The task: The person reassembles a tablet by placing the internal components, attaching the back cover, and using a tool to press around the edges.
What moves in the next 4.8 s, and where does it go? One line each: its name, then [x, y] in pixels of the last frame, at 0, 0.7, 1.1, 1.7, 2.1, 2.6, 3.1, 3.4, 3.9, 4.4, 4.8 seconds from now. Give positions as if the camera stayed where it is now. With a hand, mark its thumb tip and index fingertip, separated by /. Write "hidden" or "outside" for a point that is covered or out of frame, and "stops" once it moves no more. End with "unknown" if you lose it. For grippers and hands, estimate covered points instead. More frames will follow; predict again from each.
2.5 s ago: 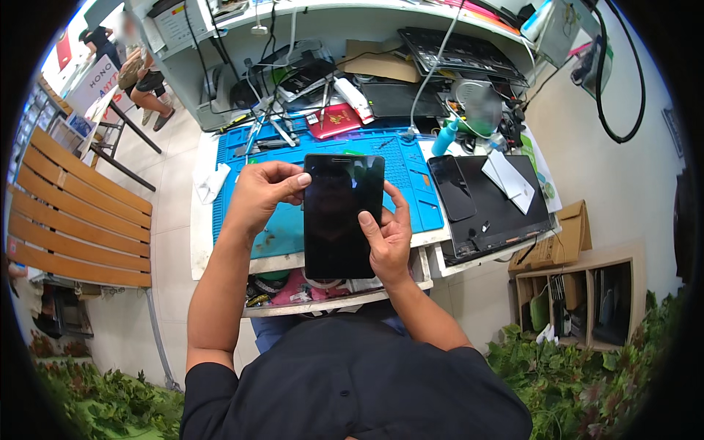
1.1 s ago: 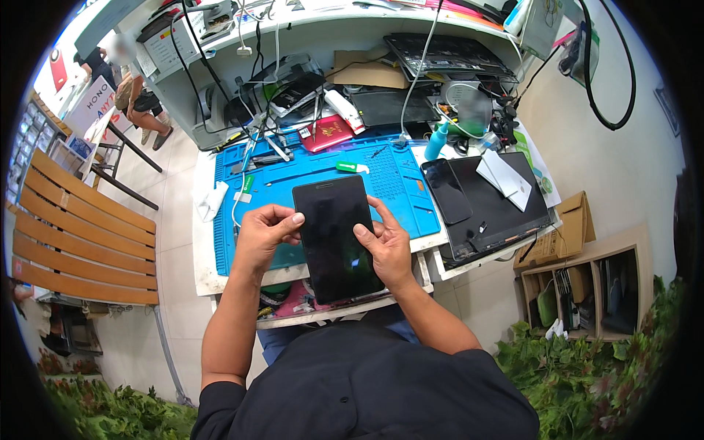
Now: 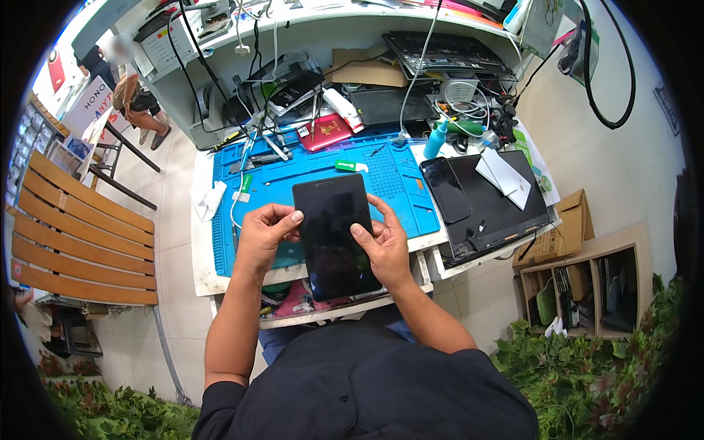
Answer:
black tablet: [337, 238] [336, 227] [328, 241] [332, 234] [336, 231] [344, 225] [334, 235] [332, 233] [327, 235] stops
left hand: [300, 214]/[296, 213] [299, 222]/[292, 199] [312, 241]/[307, 236] [308, 234]/[310, 232] stops
right hand: [354, 227]/[365, 196] [358, 238]/[361, 196] [360, 235]/[344, 222] [355, 234]/[348, 218] [363, 232]/[361, 215] [388, 224]/[392, 209] [357, 230]/[338, 225] [352, 234]/[332, 219] [337, 238]/[326, 228] stops

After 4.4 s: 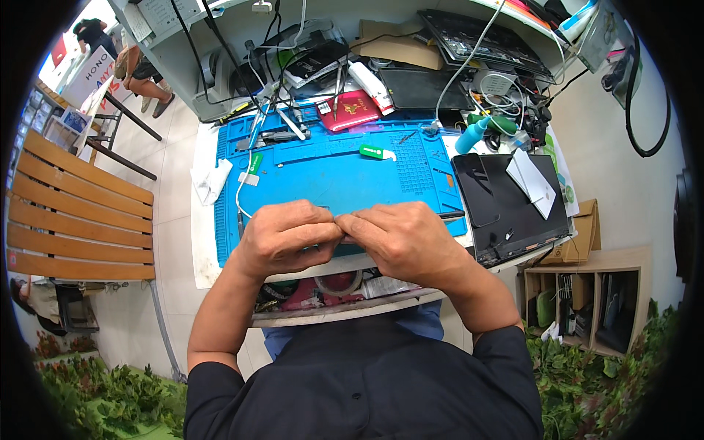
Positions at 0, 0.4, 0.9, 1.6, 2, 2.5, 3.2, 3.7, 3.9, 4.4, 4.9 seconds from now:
black tablet: [348, 235] [348, 237] [348, 237] [349, 238] [350, 237] [375, 212] [411, 176] [373, 139] [371, 129] [374, 134] [371, 137]
white charging cable: [248, 168] [248, 168] [248, 168] [248, 168] [248, 168] [248, 168] [249, 167] [253, 129] [253, 128] [253, 141] [252, 144]
left hand: [328, 233]/[336, 232] [328, 235]/[337, 230] [329, 235]/[337, 229] [331, 235]/[337, 229] [335, 233]/[339, 227] [288, 198]/[284, 171] [271, 228]/[275, 216] [282, 157]/[277, 146] [296, 164]/[292, 153] [326, 175]/[324, 162] [324, 169]/[318, 161]
right hand: [362, 239]/[346, 223] [363, 234]/[349, 223] [361, 235]/[348, 224] [362, 235]/[348, 222] [358, 237]/[347, 223] [376, 203]/[371, 181] [439, 143]/[451, 134] [413, 123]/[408, 121] [406, 123]/[393, 117] [406, 132]/[401, 130] [400, 133]/[399, 131]

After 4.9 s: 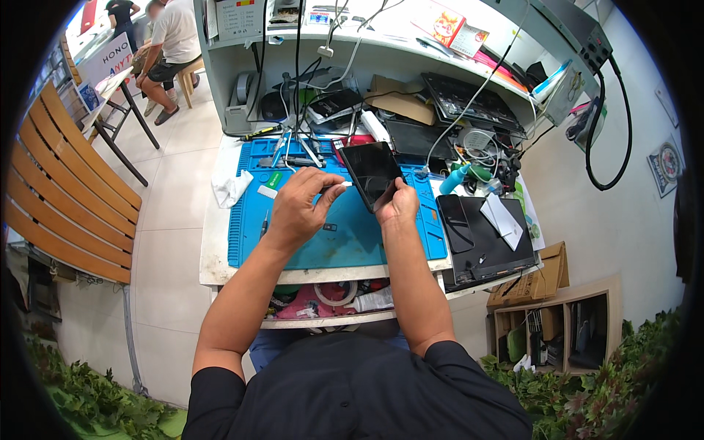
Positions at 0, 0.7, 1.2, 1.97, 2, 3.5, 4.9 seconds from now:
black tablet: [372, 175] [374, 175] [374, 174] [375, 176] [375, 176] [377, 170] [323, 164]
white charging cable: [287, 158] [287, 159] [287, 159] [286, 161] [286, 161] [281, 164] [296, 238]
left hand: [343, 190]/[339, 183] [345, 188]/[336, 184] [345, 189]/[337, 183] [346, 188]/[335, 190] [346, 188]/[335, 190] [323, 183]/[319, 191] [313, 194]/[295, 149]
right hand: [397, 174]/[396, 173] [397, 174]/[397, 174] [398, 175]/[396, 173] [399, 176]/[393, 170] [399, 175]/[392, 169] [411, 171]/[408, 170] [351, 151]/[363, 141]

